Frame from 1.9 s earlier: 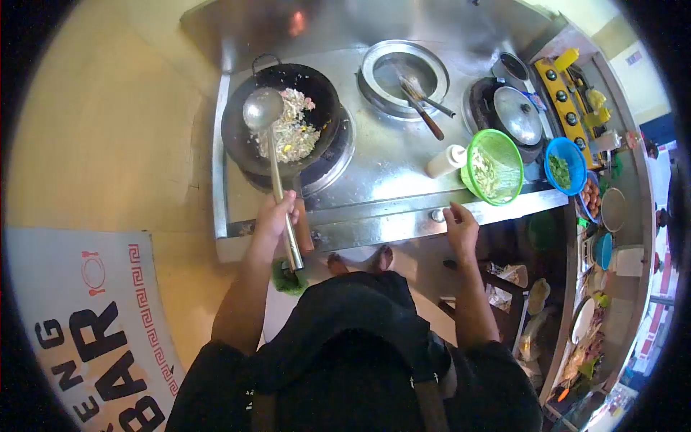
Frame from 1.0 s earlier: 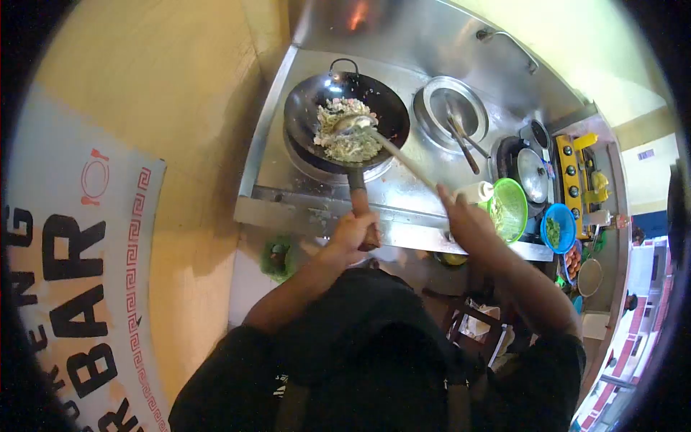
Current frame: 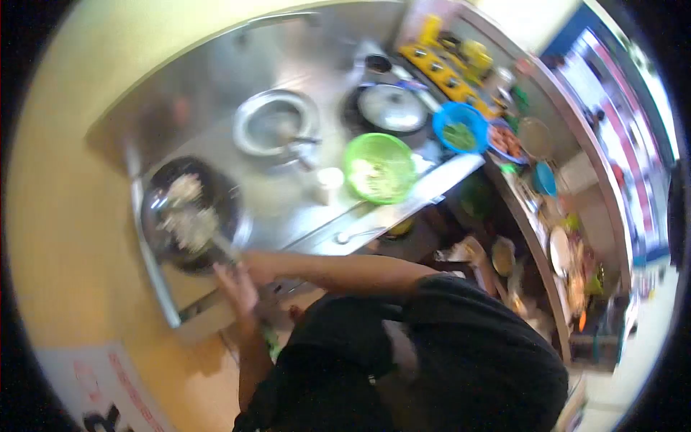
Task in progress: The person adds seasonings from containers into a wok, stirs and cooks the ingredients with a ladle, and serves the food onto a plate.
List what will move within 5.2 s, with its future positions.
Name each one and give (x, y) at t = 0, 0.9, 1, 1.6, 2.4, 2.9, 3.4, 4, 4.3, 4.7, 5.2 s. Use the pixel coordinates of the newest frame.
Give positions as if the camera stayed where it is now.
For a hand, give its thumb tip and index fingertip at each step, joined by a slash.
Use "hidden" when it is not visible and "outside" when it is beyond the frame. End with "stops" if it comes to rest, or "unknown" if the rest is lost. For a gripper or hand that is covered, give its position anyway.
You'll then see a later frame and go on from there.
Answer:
long steel ladle: (225, 246) (242, 215) (232, 221) (137, 266) (122, 278) (122, 274) (125, 273) (136, 273) (149, 258) (190, 199) (222, 200)
translucent grey squeeze bottle: (498, 82) (502, 82) (500, 75) (195, 215) (175, 225) (165, 216) (179, 221) (192, 221) (210, 193) (501, 91) (501, 83)
left hand: (242, 262)/(228, 256) (264, 234)/(264, 236) (242, 238)/(246, 235) (148, 304)/(154, 290) (133, 312)/(139, 297) (132, 310)/(139, 294) (134, 309)/(143, 293) (144, 307)/(151, 292) (153, 293)/(159, 287) (197, 237)/(199, 222) (229, 213)/(231, 202)
right hand: (253, 272)/(254, 268) (485, 84)/(496, 82) (483, 78)/(496, 74) (219, 203)/(206, 195) (189, 210)/(185, 206) (177, 202)/(173, 197) (194, 207)/(190, 202) (211, 214)/(204, 205) (224, 219)/(228, 179) (480, 98)/(492, 90) (486, 93)/(495, 90)

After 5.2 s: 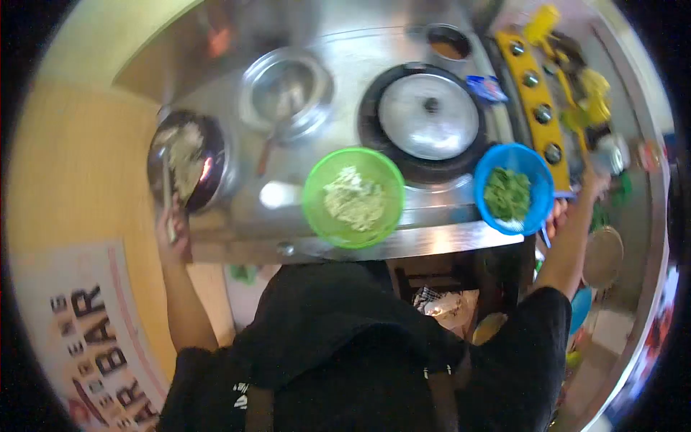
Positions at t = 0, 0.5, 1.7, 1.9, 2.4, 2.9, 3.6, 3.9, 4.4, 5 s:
long steel ladle: (167, 192) (149, 201) (113, 229) (115, 228) (136, 222) (159, 191) (185, 194) (160, 176) (179, 188) (168, 201)
translucent grey squeeze bottle: (608, 157) (593, 170) stops
cream-white squeeze bottle: (280, 195) (280, 195) (166, 195) (172, 195) (242, 202) (283, 196) (216, 221) stops
left hand: (168, 206)/(178, 192) (147, 221)/(157, 206) (116, 250)/(124, 236) (118, 249)/(126, 236) (137, 247)/(146, 230) (164, 215)/(175, 207) (181, 281)/(187, 258) (219, 282)/(227, 279) (240, 245)/(244, 245) (190, 256)/(196, 262)
right hand: (582, 154)/(596, 158) (321, 245)/(331, 210) (172, 197)/(171, 185) (177, 197)/(175, 183) (240, 215)/(255, 187) (277, 215)/(297, 200) (201, 232)/(203, 212) (181, 209)/(170, 188) (199, 232)/(189, 208) (186, 235)/(178, 211)

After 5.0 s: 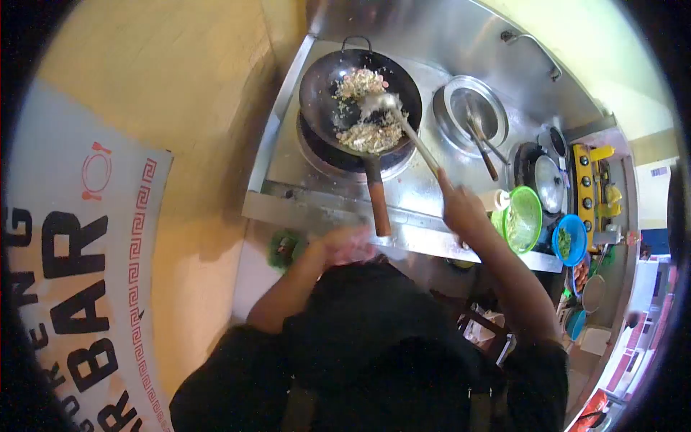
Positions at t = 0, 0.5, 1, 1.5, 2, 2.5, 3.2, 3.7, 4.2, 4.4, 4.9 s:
long steel ladle: (423, 151) (424, 180) (394, 142) (463, 175) (403, 180) (411, 158) (452, 172) (387, 166) (439, 153) (408, 125) (459, 159)
left hand: (369, 226)/(373, 237) (391, 198)/(388, 206) (368, 198)/(365, 204) (382, 198)/(378, 203) (369, 203)/(366, 209) (378, 200)/(374, 203) (383, 201)/(380, 207) (362, 201)/(361, 205) (376, 206)/(372, 210) (369, 206)/(365, 209) (381, 210)/(378, 215)
right hand: (451, 202)/(442, 171) (476, 242)/(468, 213) (414, 188)/(411, 156) (508, 218)/(492, 189) (433, 226)/(427, 194) (438, 210)/(431, 178) (495, 217)/(479, 185) (421, 212)/(412, 178) (477, 199)/(465, 168) (429, 175)/(427, 147) (498, 197)/(482, 167)

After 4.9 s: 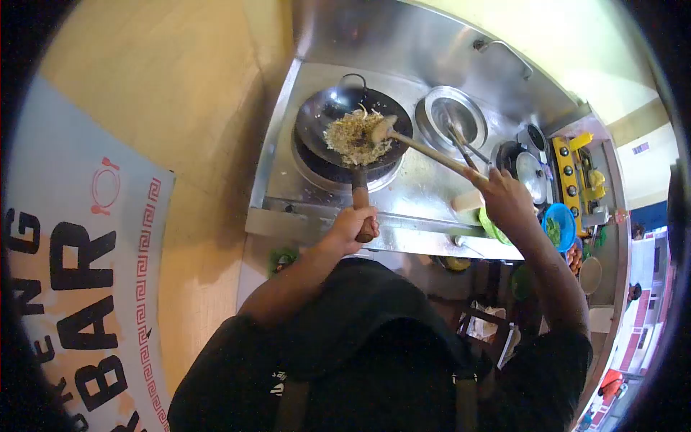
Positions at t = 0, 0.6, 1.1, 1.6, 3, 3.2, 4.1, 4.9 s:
black wok with wooden handle: (353, 127) (351, 121) (353, 126) (353, 123) (358, 135) (361, 139) (353, 121) (352, 122)
long steel ladle: (443, 159) (385, 137) (422, 176) (385, 138) (416, 178) (415, 193) (396, 133) (416, 148)
left hand: (379, 212)/(376, 217) (360, 209)/(358, 210) (374, 209)/(372, 214) (358, 206)/(358, 211) (380, 223)/(377, 230) (370, 226)/(370, 232) (354, 207)/(357, 205) (357, 207)/(352, 196)
right hand: (481, 188)/(464, 163) (410, 171)/(403, 147) (453, 212)/(442, 182) (402, 178)/(399, 150) (456, 220)/(439, 187) (466, 243)/(447, 208) (416, 174)/(410, 150) (438, 186)/(435, 162)

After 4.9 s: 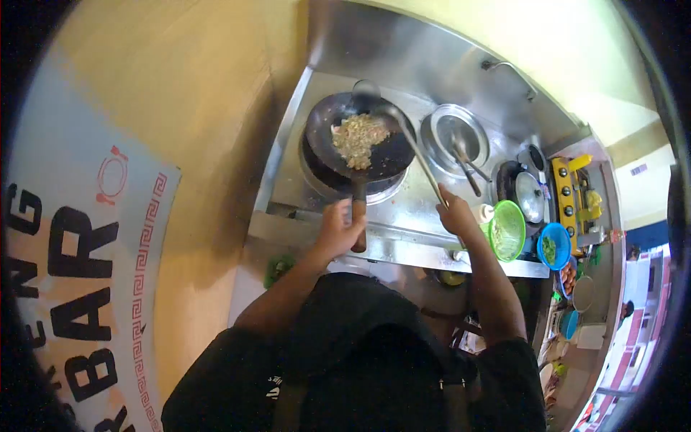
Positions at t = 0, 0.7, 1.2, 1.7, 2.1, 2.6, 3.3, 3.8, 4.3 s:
long steel ladle: (422, 164) (407, 161) (387, 178) (445, 180) (388, 164) (439, 177) (403, 185) (411, 180) (409, 172)
left hand: (363, 218)/(358, 206) outside/(449, 426) (358, 205)/(355, 208) (379, 211)/(377, 221) (368, 219)/(366, 221) (379, 218)/(376, 223) (365, 218)/(363, 219) (384, 224)/(381, 226) (373, 218)/(370, 219)
right hand: (441, 201)/(439, 178) (433, 198)/(424, 175) (416, 208)/(412, 187) (486, 209)/(470, 185) (412, 198)/(405, 172) (472, 201)/(458, 178) (423, 208)/(419, 192) (431, 209)/(423, 185) (435, 213)/(428, 187)

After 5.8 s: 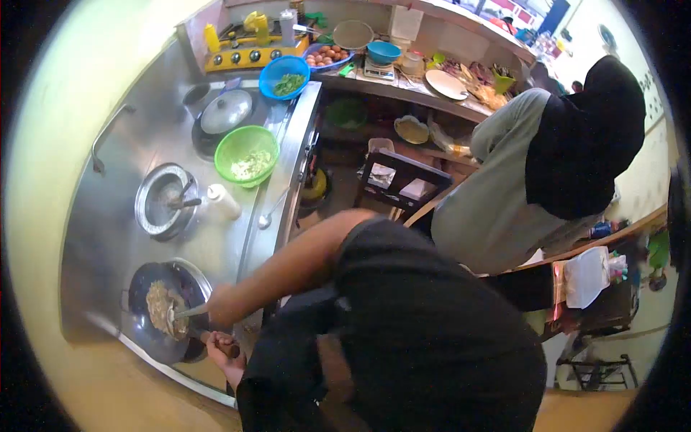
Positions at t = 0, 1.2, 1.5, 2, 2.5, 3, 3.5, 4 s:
long steel ladle: (194, 311) (184, 324) (212, 323) (200, 353) (170, 400) (183, 386) (184, 328) (180, 308)
cream-white squeeze bottle: (223, 201) (223, 201) (223, 201) (206, 232) (131, 281) (160, 264) (215, 214) (215, 214)
left hand: (208, 331)/(212, 333) (191, 325)/(192, 327) (196, 315)/(195, 316) (182, 339)/(179, 343) (153, 381)/(144, 391) (172, 371)/(164, 373) (172, 314)/(173, 319) (197, 321)/(200, 328)
right hand: (226, 308)/(225, 304) (215, 317)/(197, 311) (227, 238)/(229, 218) (223, 241)/(213, 223) (136, 265)/(129, 261) (176, 265)/(170, 250) (228, 240)/(228, 219) (202, 292)/(184, 289)

